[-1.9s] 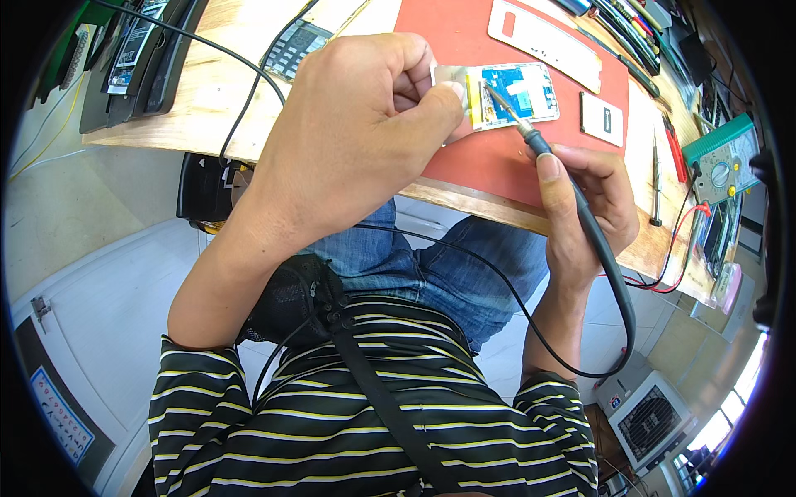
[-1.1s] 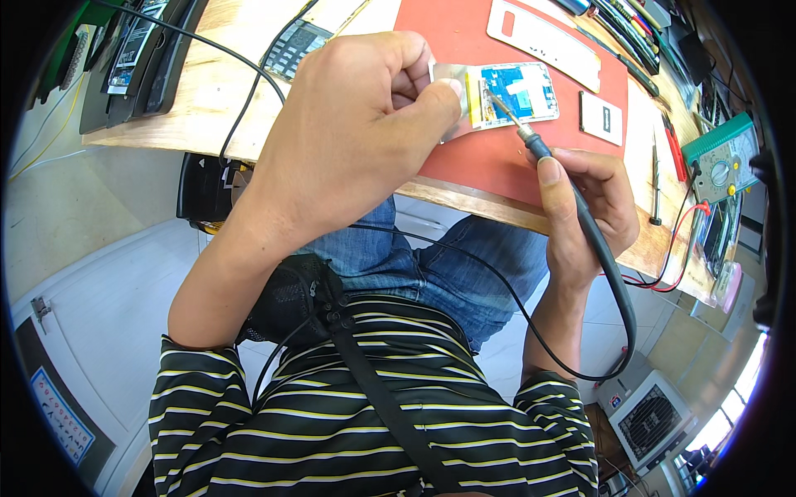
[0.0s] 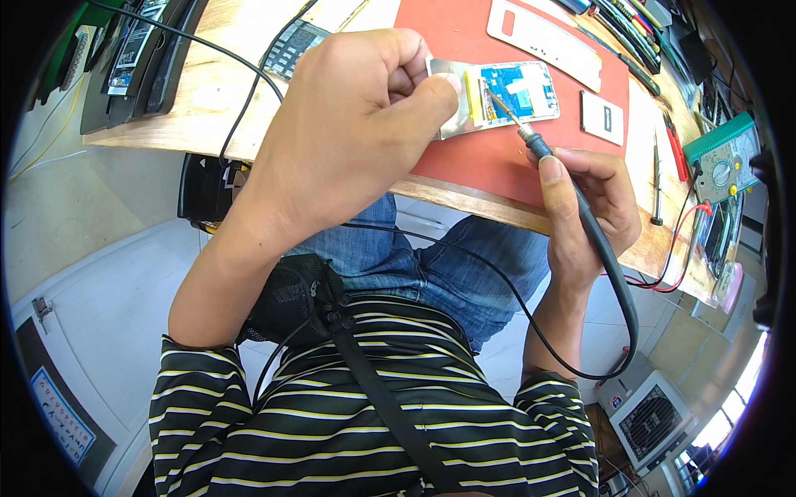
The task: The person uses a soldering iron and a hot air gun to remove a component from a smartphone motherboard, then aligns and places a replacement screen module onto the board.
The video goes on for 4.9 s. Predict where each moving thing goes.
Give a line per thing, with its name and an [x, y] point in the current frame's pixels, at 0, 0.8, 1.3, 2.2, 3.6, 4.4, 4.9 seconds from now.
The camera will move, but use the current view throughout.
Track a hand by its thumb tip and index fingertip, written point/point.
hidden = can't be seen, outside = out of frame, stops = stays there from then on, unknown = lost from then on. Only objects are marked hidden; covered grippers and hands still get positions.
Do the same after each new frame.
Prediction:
left hand: [438, 89]/[420, 104] [434, 83]/[423, 99] [436, 83]/[425, 99] [453, 84]/[434, 98] [450, 76]/[438, 99] stops
right hand: [542, 160]/[558, 154] [547, 166]/[560, 163] [547, 170]/[562, 168] [549, 180]/[563, 173] [548, 175]/[562, 172] [543, 173]/[559, 167] [543, 169]/[557, 163]

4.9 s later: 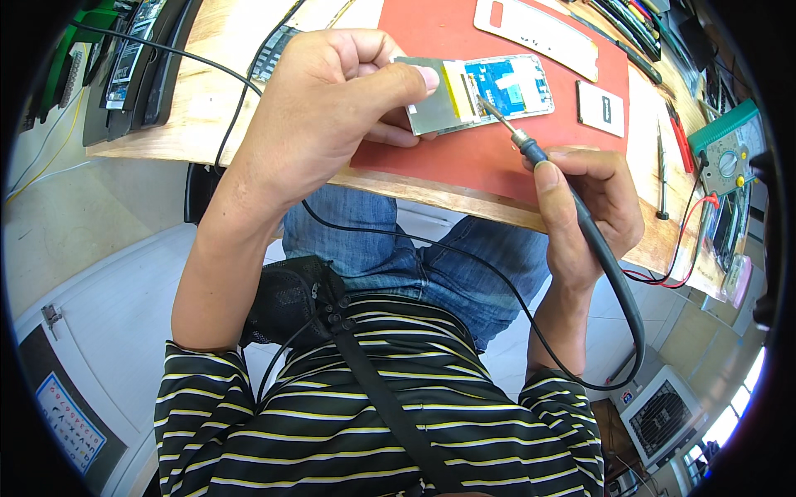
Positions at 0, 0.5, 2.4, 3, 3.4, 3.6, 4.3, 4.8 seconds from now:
left hand: [433, 74]/[425, 92] [433, 75]/[425, 92] [442, 68]/[418, 106] [377, 45]/[397, 69] [91, 120]/[131, 60] [105, 171]/[73, 131] [220, 92]/[200, 44] [268, 108]/[254, 65]

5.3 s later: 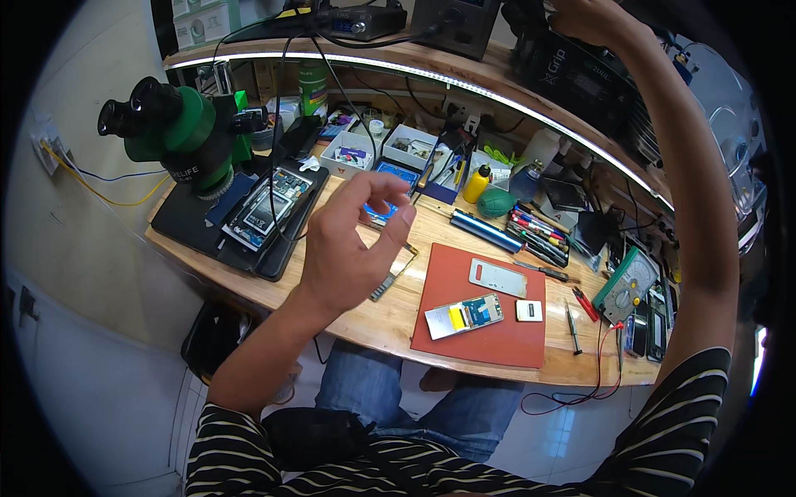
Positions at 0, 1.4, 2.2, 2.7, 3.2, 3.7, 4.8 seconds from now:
black hot air gun: [525, 17] hidden [611, 320] [605, 347] [591, 338] [592, 316] [551, 285]
left hand: [407, 212]/[401, 191] outside [383, 305]/[373, 296] [337, 407]/[362, 349] [453, 27]/outside [471, 31]/outside [434, 330]/[451, 289]

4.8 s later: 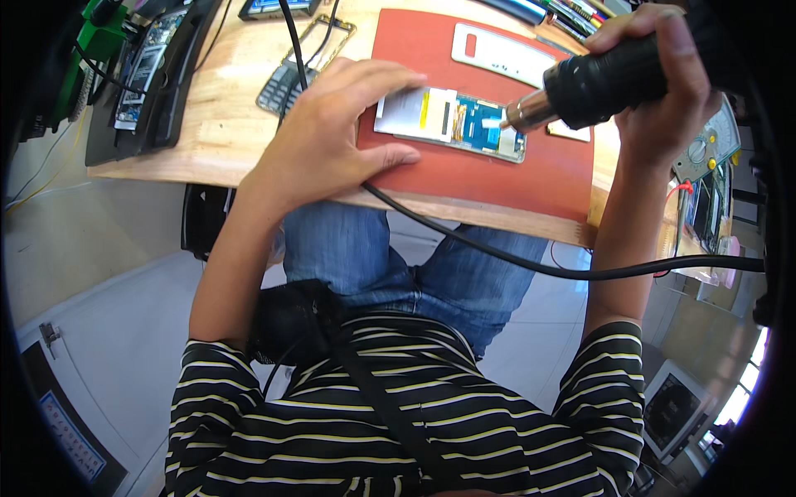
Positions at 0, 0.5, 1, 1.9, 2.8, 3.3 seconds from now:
black hot air gun: [622, 77] [609, 80] [638, 65] [635, 80] stops
left hand: [402, 151]/[420, 78] [419, 140]/[418, 83] unknown
right hand: [677, 17]/[626, 2] [696, 24]/[651, 24] [599, 43]/[609, 41] [584, 64]/[593, 55] [590, 61]/[604, 52] [583, 58]/[594, 49]

